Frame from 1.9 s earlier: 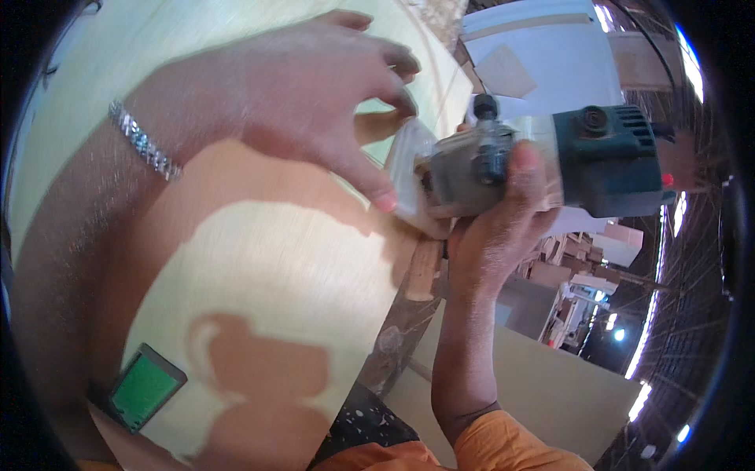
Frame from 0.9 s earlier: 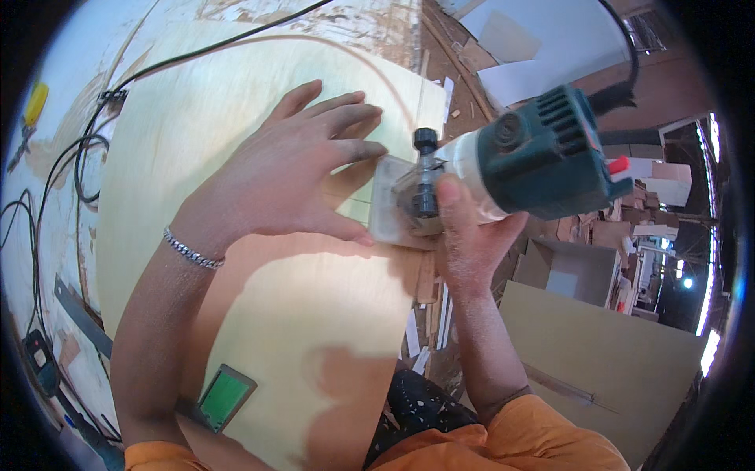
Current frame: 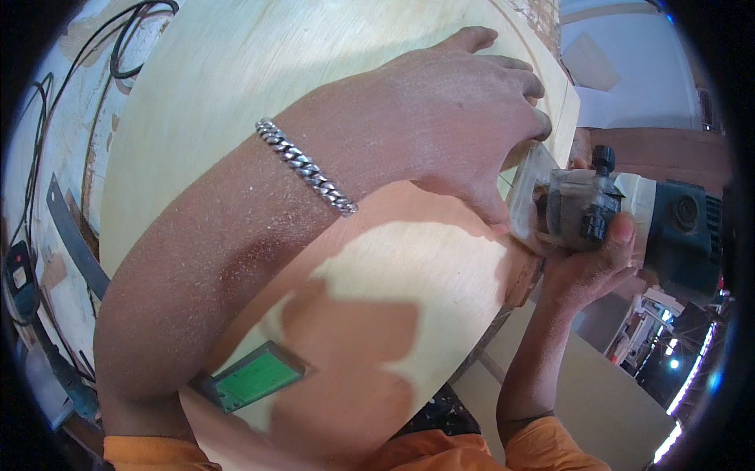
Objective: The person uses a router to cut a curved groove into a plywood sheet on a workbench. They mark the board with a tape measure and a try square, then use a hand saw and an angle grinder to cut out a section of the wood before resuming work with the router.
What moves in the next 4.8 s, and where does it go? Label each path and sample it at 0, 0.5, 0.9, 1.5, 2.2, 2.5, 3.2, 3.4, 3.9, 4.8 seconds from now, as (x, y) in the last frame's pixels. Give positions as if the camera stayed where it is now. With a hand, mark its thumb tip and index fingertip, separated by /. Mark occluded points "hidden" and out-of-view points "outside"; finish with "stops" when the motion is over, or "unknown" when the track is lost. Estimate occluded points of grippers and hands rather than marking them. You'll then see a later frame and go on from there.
teal trim router: (637, 221) (637, 230) (625, 239) (636, 240) (644, 235) (645, 236) (642, 216) (640, 208) (645, 183) (644, 165)
left hand: (496, 198)/(523, 126) (490, 202)/(522, 131) (493, 202)/(531, 126) (490, 190)/(525, 122) (507, 149)/(521, 93) (517, 139)/(530, 87) (516, 118)/(528, 66) (521, 110)/(533, 61) (515, 84)/(526, 36) (503, 84)/(520, 38)
right hand: (621, 207)/(608, 174) (614, 224)/(612, 185) (599, 230)/(625, 208) (616, 250)/(597, 188) (645, 244)/(614, 181) (643, 245)/(613, 185) (642, 216)/(619, 168) (647, 200)/(627, 165) (646, 169)/(627, 147) (645, 157)/(622, 137)

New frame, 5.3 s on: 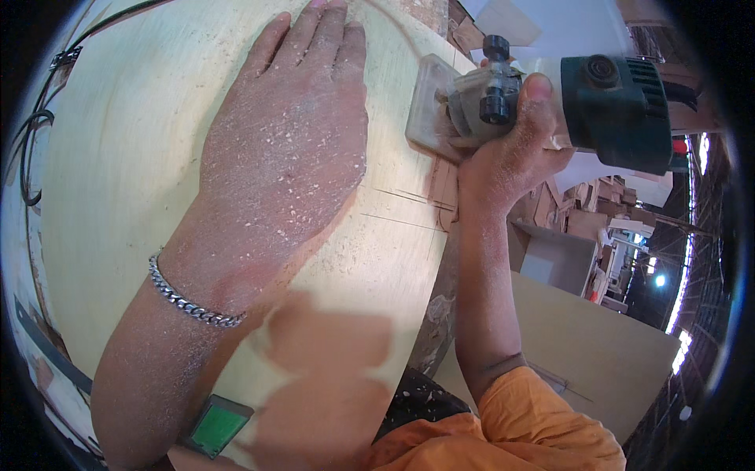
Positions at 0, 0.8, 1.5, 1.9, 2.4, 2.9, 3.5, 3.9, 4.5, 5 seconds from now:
teal trim router: (554, 104) (549, 79) (551, 61) (551, 52) (549, 42) (547, 38) (540, 21) (629, 43) (601, 129) (588, 108)
narrow plywood offcut strip: hidden hidden hidden hidden hidden hidden hidden (451, 121) (451, 121) (357, 109)
left hand: (329, 77)/(340, 22) (346, 89)/(350, 32) (350, 90)/(348, 30) (355, 94)/(351, 30) (362, 94)/(352, 33) (359, 97)/(351, 34) (350, 93)/(352, 29) (347, 88)/(341, 23) (364, 78)/(342, 11) (436, 143)/(404, 124)
right hand: (535, 84)/(537, 74) (530, 50)/(557, 54) (535, 41)/(548, 39) (535, 29)/(547, 31) (533, 18)/(547, 23) (530, 13)/(545, 19) outside/(540, 4) (598, 20)/(618, 25) (584, 150)/(602, 114) (583, 137)/(594, 91)

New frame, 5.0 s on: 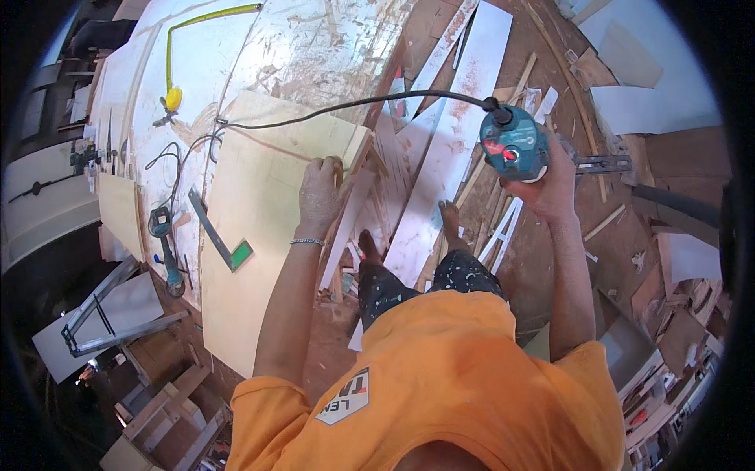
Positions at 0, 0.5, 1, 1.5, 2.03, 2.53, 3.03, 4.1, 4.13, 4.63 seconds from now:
teal trim router: (513, 145) (534, 96) (535, 94) (522, 105) (556, 111) (598, 113) (601, 58) hidden hidden hidden
narrow plywood offcut strip: (354, 151) (441, 244) (415, 240) (415, 240) (415, 240) hidden hidden hidden hidden hidden
black power cord: (360, 102) (360, 102) (360, 102) (360, 102) (360, 102) (360, 102) (360, 102) (360, 102) (360, 102) outside
left hand: (350, 176)/(335, 166) (407, 234)/(406, 224) (411, 289)/(393, 291) (424, 283)/(405, 288) (395, 271)/(384, 266) (398, 138)/(371, 126) (359, 258)/(359, 245) (280, 251)/(316, 237) (262, 239)/(299, 221) (213, 52)/(235, 48)
right hand: (502, 178)/(527, 123) (515, 132)/(532, 85) (515, 126)/(518, 99) (499, 132)/(510, 113) (536, 136)/(538, 110) (572, 131)/(584, 93) (564, 79)/(577, 53) unknown

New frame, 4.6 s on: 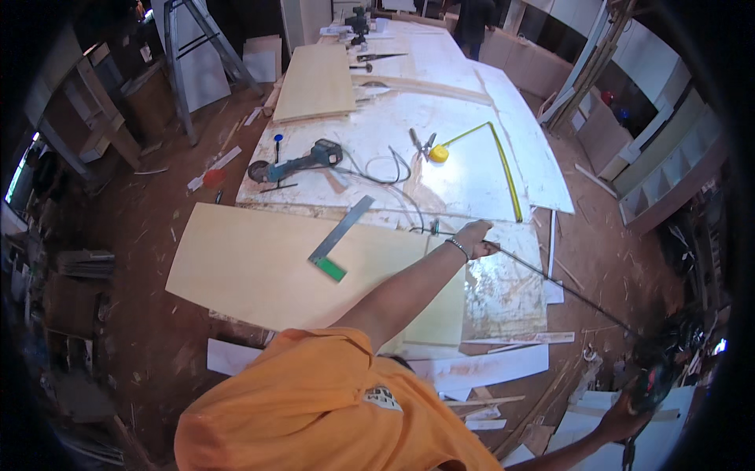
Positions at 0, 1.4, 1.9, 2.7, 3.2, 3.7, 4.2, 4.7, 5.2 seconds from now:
teal trim router: (649, 383) (508, 192) (343, 185) (182, 185) (110, 213) (131, 221) (93, 223) (91, 143) (74, 129)
teal cordless angle grinder: (297, 164) (297, 164) (297, 164) (297, 164) (297, 164) (297, 164) (297, 164) (327, 182) (336, 160)
black power cord: (537, 272) hidden hidden (230, 195) (203, 215) (202, 233) (162, 212) stops
right hand: (637, 384)/(654, 392) (471, 188)/(511, 185) (314, 187)/(352, 176) (184, 184)/(193, 181) (123, 208)/(114, 209) (148, 211)/(146, 215) (106, 227)/(96, 230) (97, 155)/(87, 153) (80, 149)/(72, 145)

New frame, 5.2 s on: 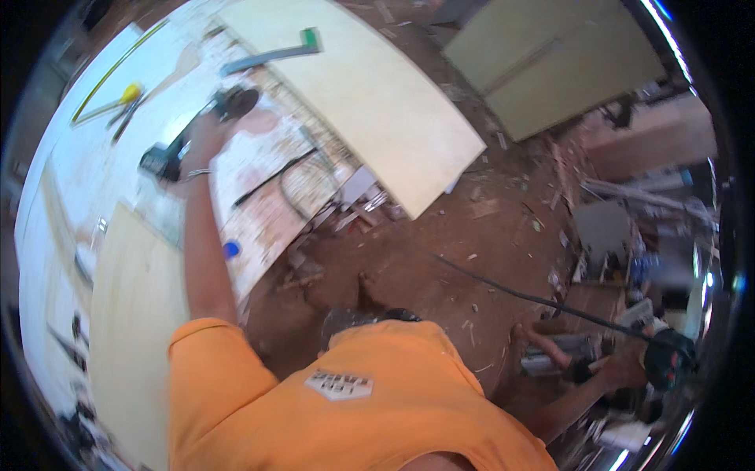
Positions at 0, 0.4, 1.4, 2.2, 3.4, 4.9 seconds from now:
teal trim router: (664, 357) (675, 277) (617, 181) outside outside outside
black power cord: (519, 296) (441, 231) (443, 312) (333, 398) outside hidden
left hand: (232, 123)/(215, 122) (329, 175)/(316, 181) (269, 385)/(269, 376) outside outside unknown
right hand: (642, 325)/(657, 334) (646, 263)/(660, 270) (597, 177)/(616, 177) outside outside outside

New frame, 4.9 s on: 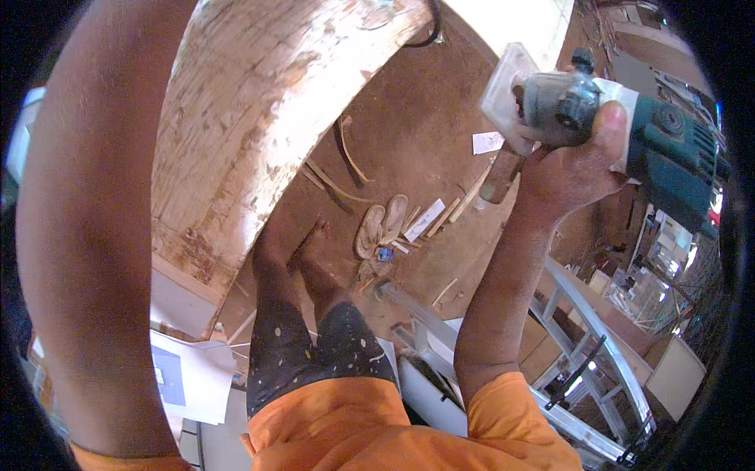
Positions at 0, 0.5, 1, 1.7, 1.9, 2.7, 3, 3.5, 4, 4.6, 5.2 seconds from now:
teal trim router: (625, 130) (624, 116) (620, 115) (621, 112) (613, 109) (616, 93) (619, 86) (621, 78) (625, 69) (625, 59) (626, 50)
black power cord: hidden hidden (423, 22) (418, 15) (410, 4) outside outside outside outside outside outside
right hand: (610, 109)/(605, 97) (615, 95)/(611, 80) (605, 87)/(607, 84) (604, 82)/(614, 82) (602, 82)/(617, 83) (605, 66)/(622, 70) (605, 55)/(625, 65) (605, 48)/(623, 59) (606, 38)/(624, 53) (612, 30)/(626, 47) (613, 20)/(629, 38)

